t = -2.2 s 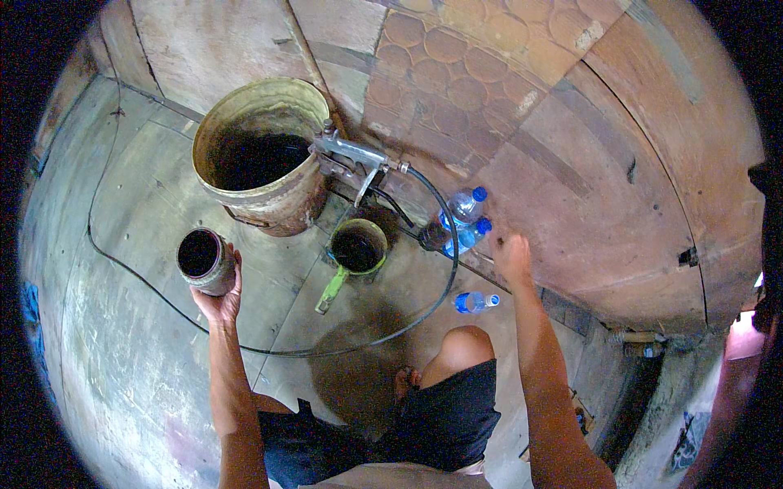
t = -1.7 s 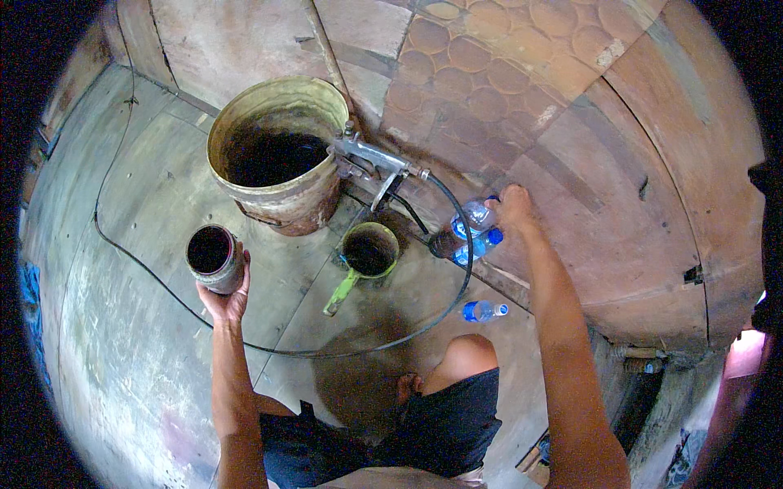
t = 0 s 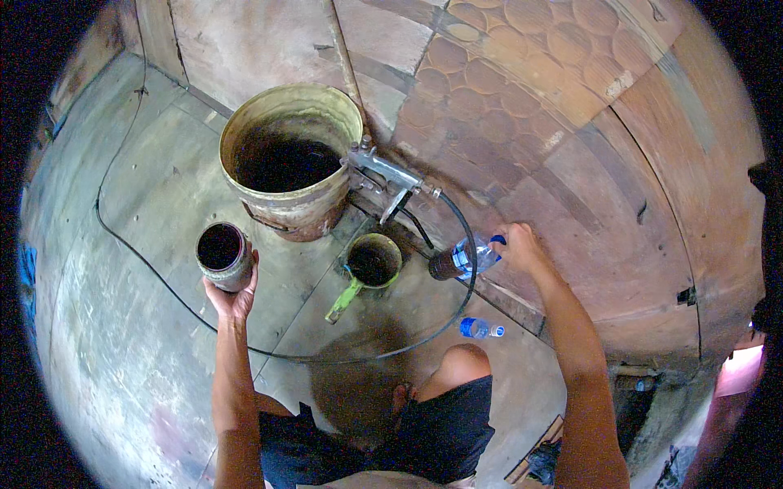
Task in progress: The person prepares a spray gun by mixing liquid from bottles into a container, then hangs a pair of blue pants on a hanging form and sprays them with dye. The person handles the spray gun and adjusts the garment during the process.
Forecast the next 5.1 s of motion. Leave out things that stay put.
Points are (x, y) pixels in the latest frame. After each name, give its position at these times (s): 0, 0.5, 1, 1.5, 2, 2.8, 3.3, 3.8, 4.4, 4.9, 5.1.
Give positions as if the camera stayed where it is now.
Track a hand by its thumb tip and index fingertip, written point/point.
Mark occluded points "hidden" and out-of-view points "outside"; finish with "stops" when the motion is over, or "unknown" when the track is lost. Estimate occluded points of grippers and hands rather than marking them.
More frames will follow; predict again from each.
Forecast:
metal spray gun cup: (225, 254) (227, 250) (223, 252) (214, 255) (213, 254) (220, 260) (225, 263) (252, 264) (269, 260) stops
large Aqua bottle of dark dye: (465, 258) (458, 274) (459, 273) (460, 272) (459, 273) (463, 274) (471, 271) (576, 268) (367, 258) (357, 247) (357, 245)
blue bottle cap: (498, 242) (491, 252) (492, 249) (492, 261) (489, 261) (424, 325) (425, 340) stops
left hand: (210, 264)/(235, 242) (210, 262)/(235, 240) (206, 262)/(231, 240) (199, 264)/(224, 241) (198, 264)/(224, 241) (205, 266)/(235, 245) (209, 268)/(238, 247) (225, 267)/(253, 246) (233, 263)/(263, 244) stops
right hand: (493, 246)/(497, 235) (482, 262)/(491, 257) (487, 269)/(500, 272) (494, 275)/(493, 264) (493, 274)/(491, 260) (432, 325)/(440, 314) (460, 274)/(480, 265) (548, 291)/(594, 274) (359, 298)/(350, 228) (352, 284)/(332, 217) (353, 281)/(331, 217)

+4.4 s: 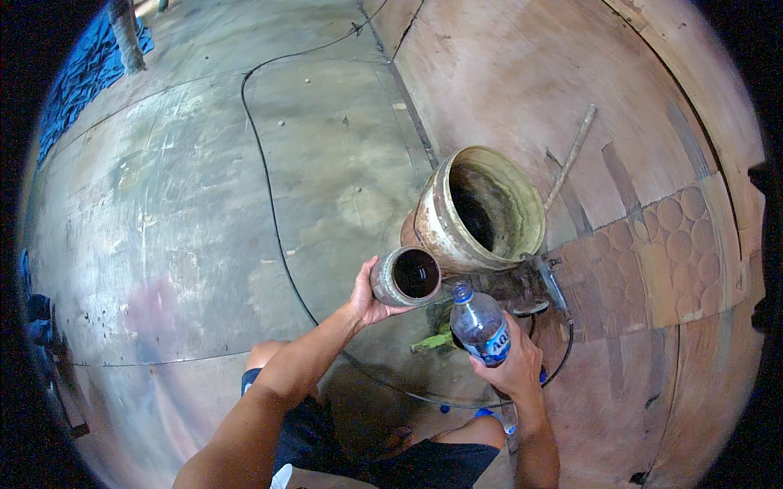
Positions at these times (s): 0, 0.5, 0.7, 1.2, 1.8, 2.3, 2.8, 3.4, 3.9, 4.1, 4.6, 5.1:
metal spray gun cup: (406, 276) (409, 272) (410, 273) (412, 273) (413, 274) (415, 275) (415, 275) (415, 274) (416, 274) (416, 273) (408, 271) (385, 255)
large Aqua bottle of dark dye: (485, 333) (481, 319) (481, 317) (482, 315) (484, 314) (485, 314) (486, 315) (485, 314) (483, 313) (480, 314) (525, 327) (606, 435)
right hand: (475, 359)/(509, 311) (475, 346)/(501, 295) (477, 345)/(500, 294) (479, 343)/(500, 291) (481, 343)/(503, 290) (484, 344)/(506, 292) (485, 345)/(506, 292) (485, 343)/(504, 290) (483, 341)/(502, 288) (476, 341)/(499, 290) (502, 349)/(543, 321) (604, 431)/(613, 436)

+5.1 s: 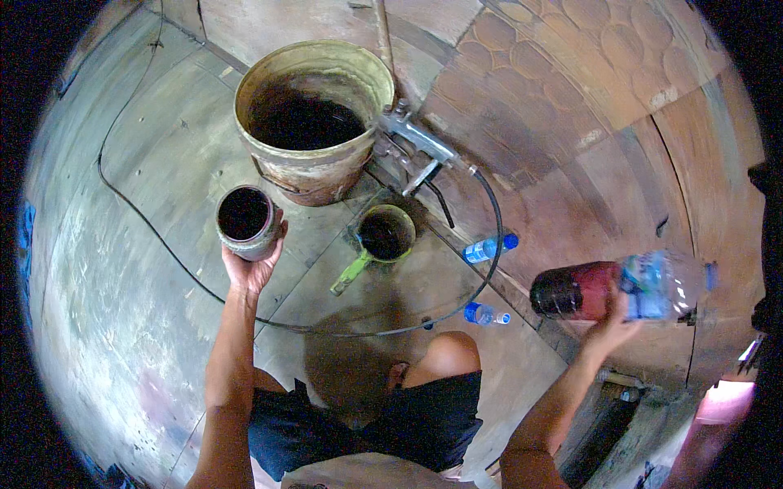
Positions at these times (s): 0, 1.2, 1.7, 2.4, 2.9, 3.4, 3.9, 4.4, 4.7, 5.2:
metal spray gun cup: (248, 221) (231, 234) (237, 227) (238, 225) (248, 229) (244, 251) (185, 250) hidden hidden hidden
large Aqua bottle of dark dye: (621, 289) (477, 276) (477, 276) (475, 275) (477, 272) (477, 272) (477, 272) (477, 272) (477, 272) hidden
blue bottle cap: (428, 323) (429, 326) (529, 279) (513, 272) (513, 271) (513, 271) (513, 271) (513, 271) (513, 271) hidden
metal spray gun with hose: (420, 141) (420, 141) (420, 141) (420, 141) (420, 141) (416, 110) hidden hidden hidden hidden
left hand: (231, 224)/(264, 206) (217, 233)/(249, 215) (223, 229)/(254, 212) (219, 230)/(253, 211) (222, 235)/(255, 212) (213, 252)/(243, 224) (130, 265)/(177, 214) unknown
right hand: (615, 289)/(631, 286) (420, 328)/(428, 314) (522, 288)/(530, 291) (506, 271)/(517, 268) (451, 158)/(467, 133) (414, 118)/(429, 117) unknown

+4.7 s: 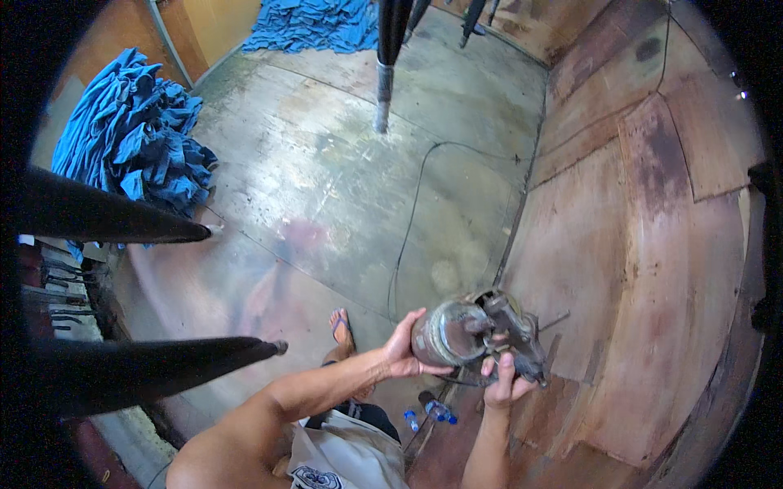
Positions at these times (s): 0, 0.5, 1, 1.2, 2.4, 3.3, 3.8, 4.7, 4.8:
metal spray gun cup: (443, 336) (414, 225) (323, 85) (297, 64) outside outside outside stops
metal spray gun with hose: (514, 336) (499, 210) (366, 32) (321, 14) outside outside outside outside outside
left hand: (422, 307)/(454, 322) (382, 202)/(433, 212) (305, 99)/(338, 95) (284, 79)/(314, 73) (206, 84)/(215, 93) outside outside outside outside
right hand: (507, 356)/(510, 340) (495, 255)/(478, 240) (373, 40)/(369, 47) (320, 13)/(337, 22) outside outside outside outside outside

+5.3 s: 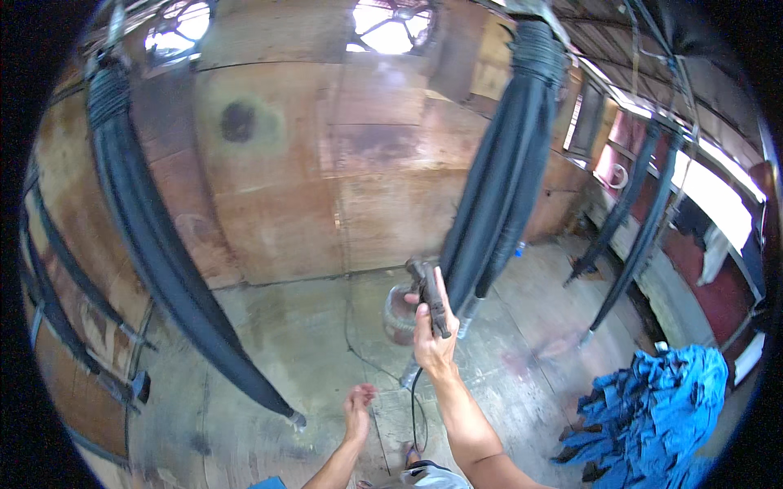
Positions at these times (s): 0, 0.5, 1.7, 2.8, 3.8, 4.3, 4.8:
metal spray gun cup: (403, 314) (573, 304) (619, 258) hidden hidden (571, 241) (571, 241)
metal spray gun with hose: (428, 293) (582, 289) (620, 238) hidden hidden hidden (585, 218)
black two-legged hanging form: (502, 183) (525, 168) (479, 247) stops
left hand: (356, 385)/(370, 385) (481, 281)/(450, 257) (638, 195)/(636, 206) outside outside outside outside
right hand: (423, 302)/(439, 273) (585, 288)/(581, 279) (627, 234)/(619, 236) (592, 248)/(597, 238) (430, 440)/(431, 444) (435, 487)/(435, 487) outside

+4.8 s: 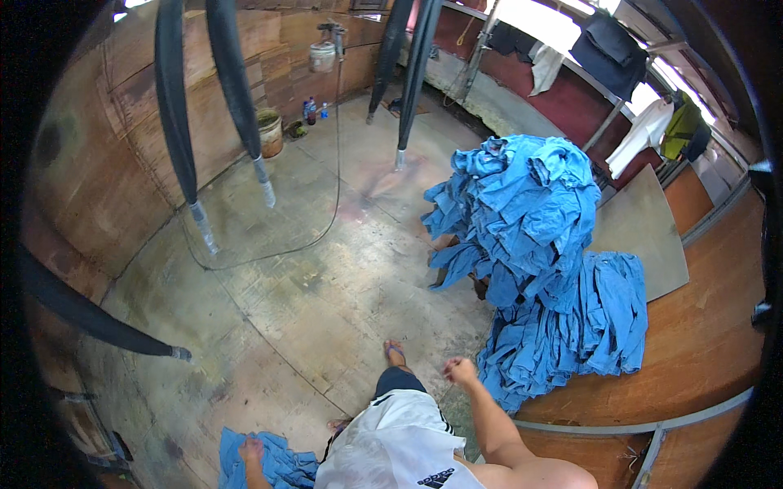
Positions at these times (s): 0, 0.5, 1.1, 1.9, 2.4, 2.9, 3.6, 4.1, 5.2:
blue pants with elastic waistband: (538, 169) (538, 169) (581, 148) (531, 220) (417, 225) (358, 262) (362, 230) (320, 189) (261, 151)
left hand: (250, 434)/(257, 440) (351, 395)/(355, 398) (346, 340)/(346, 344) (491, 256)/(487, 258) (379, 207)/(396, 210) (352, 248)/(360, 268) (328, 201)/(322, 210) (306, 146)/(308, 153) (241, 63)/(244, 65)
right hand: (449, 362)/(445, 363) (561, 198)/(565, 193) (617, 170)/(612, 169) (567, 204)/(563, 202) (458, 247)/(435, 231) (393, 230)/(387, 228) (387, 198)/(371, 189) (368, 164)/(367, 157) (333, 82)/(308, 75)

